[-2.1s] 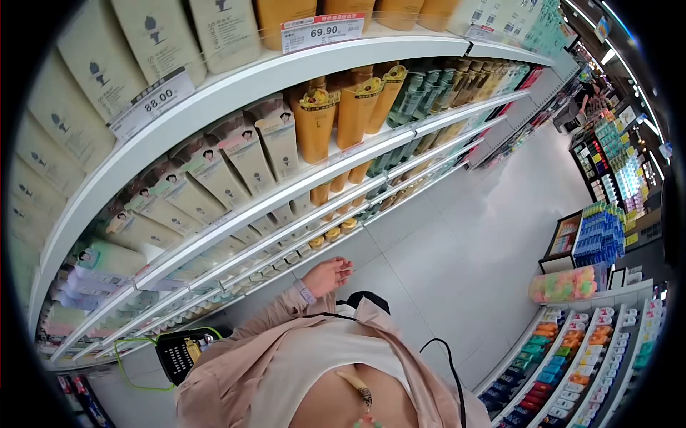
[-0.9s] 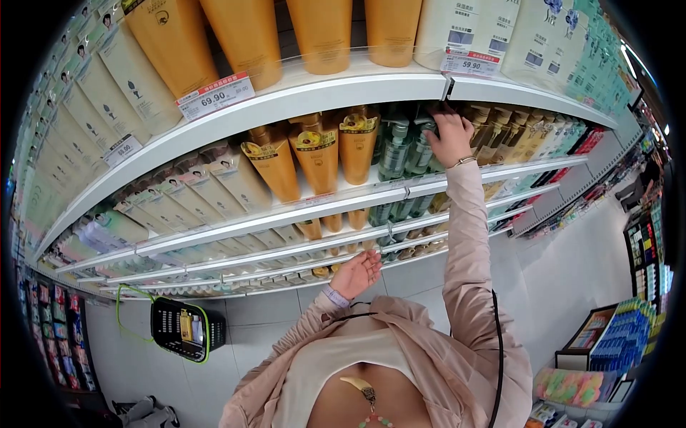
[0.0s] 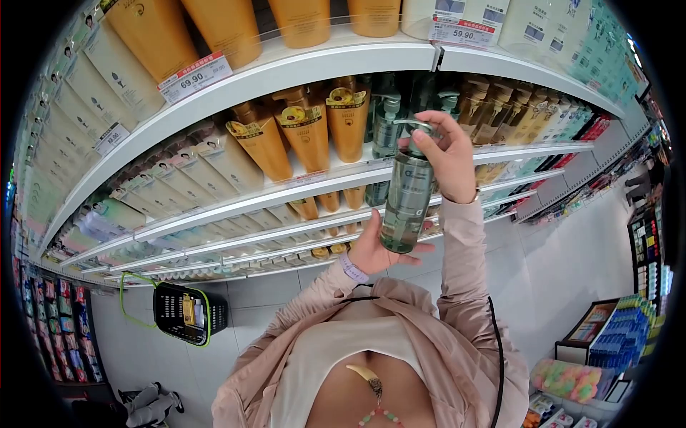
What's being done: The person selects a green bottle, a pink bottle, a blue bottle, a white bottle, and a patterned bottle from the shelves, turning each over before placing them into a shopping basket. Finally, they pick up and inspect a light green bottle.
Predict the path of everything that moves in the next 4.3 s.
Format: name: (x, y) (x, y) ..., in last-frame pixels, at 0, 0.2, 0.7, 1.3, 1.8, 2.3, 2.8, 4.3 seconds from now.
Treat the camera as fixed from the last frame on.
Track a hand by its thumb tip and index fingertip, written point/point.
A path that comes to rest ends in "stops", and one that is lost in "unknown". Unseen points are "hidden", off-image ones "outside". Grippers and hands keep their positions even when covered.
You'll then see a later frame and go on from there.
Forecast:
clear green pump bottle: (407, 197) (392, 214) (363, 226) (371, 230) (376, 222) (378, 212) (385, 210) (195, 294)
left hand: (374, 207)/(413, 208) (365, 227)/(403, 231) (338, 240)/(375, 243) (345, 240)/(381, 247) (352, 240)/(379, 239) (377, 259)/(343, 213) (394, 265)/(360, 213) (226, 331)/(186, 308)
right hand: (414, 135)/(418, 118) (402, 156)/(384, 152) (373, 177)/(349, 181) (388, 182)/(363, 184) (396, 177)/(369, 177) (415, 175)/(383, 168) (418, 168)/(383, 166) (178, 252)/(171, 268)

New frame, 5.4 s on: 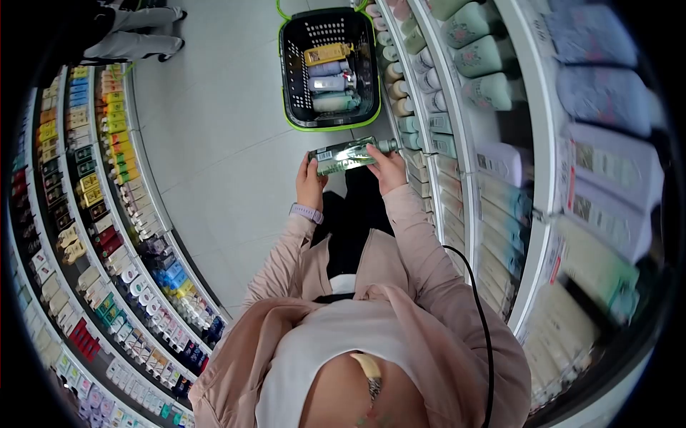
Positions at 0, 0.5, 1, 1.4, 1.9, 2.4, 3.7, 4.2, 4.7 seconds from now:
clear green pump bottle: (347, 156) (340, 99) (336, 99) (337, 103) (333, 86) stops
left hand: (313, 160)/(314, 153) (319, 105)/(319, 106) (324, 106)/(323, 109) (326, 114)/(317, 117) (330, 110)/(331, 111) (326, 133)/(325, 136) (248, 32)/(256, 33) (268, 28)/(274, 29) (271, 21)/(277, 25)
right hand: (369, 148)/(375, 144) (351, 100)/(356, 99) (343, 97)/(348, 104) (346, 103)/(347, 106) (347, 105)/(346, 106) (375, 144)/(375, 146) unknown

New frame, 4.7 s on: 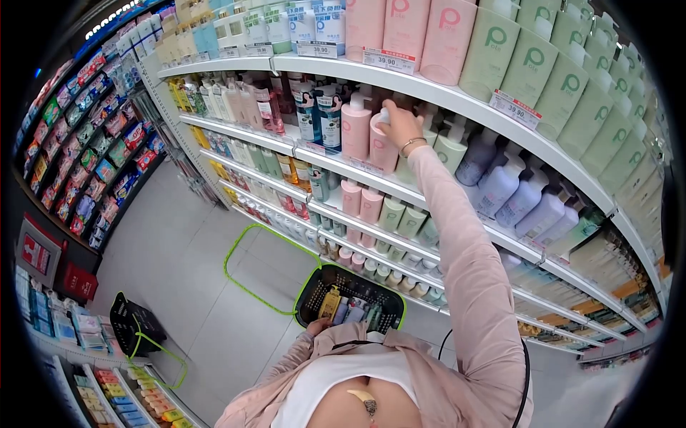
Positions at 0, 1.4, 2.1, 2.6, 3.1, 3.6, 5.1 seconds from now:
pink pump bottle: (384, 142) (387, 217) (368, 250) (363, 255) (377, 257) (376, 267) (368, 271)
left hand: (329, 320)/(332, 319) (403, 238)/(401, 209) (342, 202)/(391, 197) (331, 207)/(379, 201) (352, 216)/(371, 207) (332, 216)/(387, 201) (336, 221)/(381, 213)
right hand: (380, 125)/(386, 106) (397, 287)/(421, 240) (410, 291)/(372, 278) (404, 294)/(371, 283) (385, 305)/(383, 284) (410, 297)/(360, 325) (410, 306)/(347, 333)

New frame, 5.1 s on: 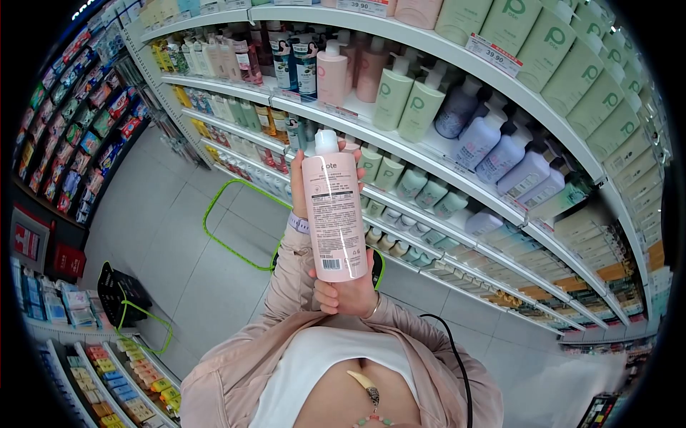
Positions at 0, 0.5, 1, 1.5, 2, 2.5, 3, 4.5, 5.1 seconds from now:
pink pump bottle: (334, 212) (334, 211) (338, 207) (350, 220) (339, 267) (337, 277) stops
left hand: (296, 152)/(345, 144) (298, 151)/(345, 145) (306, 147)/(348, 144) (344, 170)/(349, 174) (328, 238)/(326, 241) (339, 274)/(324, 271) (337, 283)/(335, 281) outside outside
right hand: (376, 248)/(308, 274) (375, 245)/(309, 272) (377, 239)/(315, 262) (377, 243)/(344, 237) (353, 279)/(350, 280) (338, 282)/(334, 289) (338, 279)/(336, 282) (338, 321)/(341, 324) (335, 299)/(335, 298)

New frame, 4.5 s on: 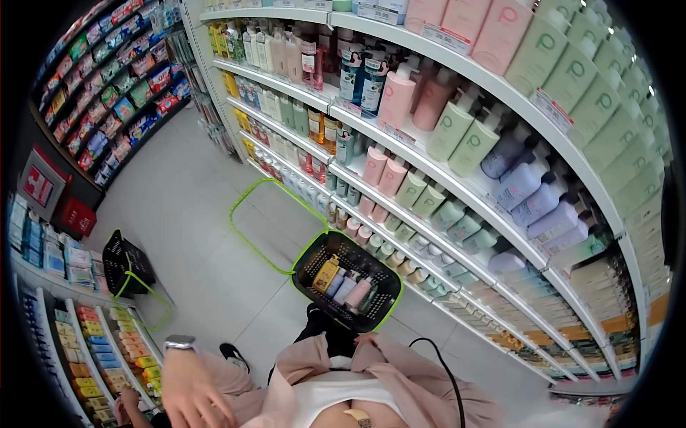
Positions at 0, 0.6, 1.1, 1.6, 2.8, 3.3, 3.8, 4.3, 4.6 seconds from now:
clear blue pump bottle: (373, 88) (373, 88) (373, 88) (373, 89) (310, 163) (327, 208) (331, 215) stops
left hand: outside outside (321, 242)/(339, 248) (291, 200)/(300, 203) (294, 160)/(320, 176) (309, 196)/(329, 218) (317, 203)/(336, 228) stops
right hand: (352, 336)/(353, 339) (355, 314)/(354, 313) (367, 178)/(369, 175) (372, 62)/(380, 57) (311, 87)/(324, 81) (364, 171)/(345, 164) (371, 180)/(352, 175) stops

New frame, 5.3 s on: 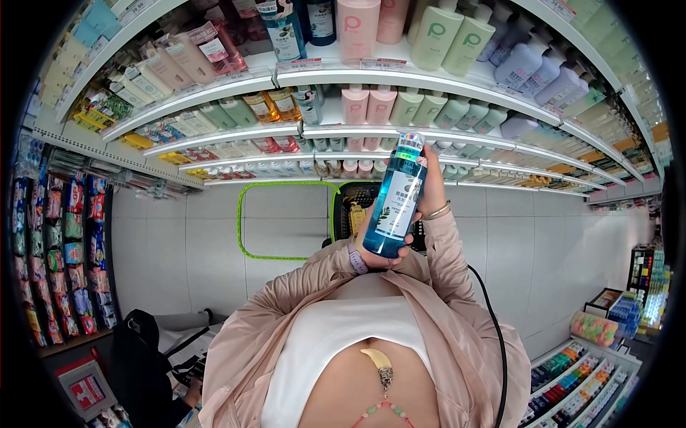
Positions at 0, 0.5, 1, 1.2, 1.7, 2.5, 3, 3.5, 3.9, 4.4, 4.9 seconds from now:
clear blue pump bottle: (396, 201) (397, 203) (408, 191) (414, 184) (415, 179) (393, 195) (401, 199) (432, 211) (437, 231) (404, 227) (378, 228)
left hand: (377, 198)/(420, 215) (377, 199)/(419, 216) (394, 211)/(407, 202) (414, 240)/(398, 184) (414, 247)/(418, 222) (405, 246)/(407, 237) (406, 244)/(409, 236) (420, 258)/(425, 243) (433, 254)/(423, 249) (411, 248)/(402, 247) (383, 239)/(380, 243)
right hand: (427, 144)/(400, 147) (431, 150)/(402, 150) (436, 172)/(417, 160) (440, 165)/(411, 162) (450, 154)/(402, 147) (423, 169)/(379, 171) (430, 176)/(389, 175) (450, 205)/(426, 200) (439, 227)/(440, 224) (398, 225)/(402, 226) (374, 228)/(378, 231)

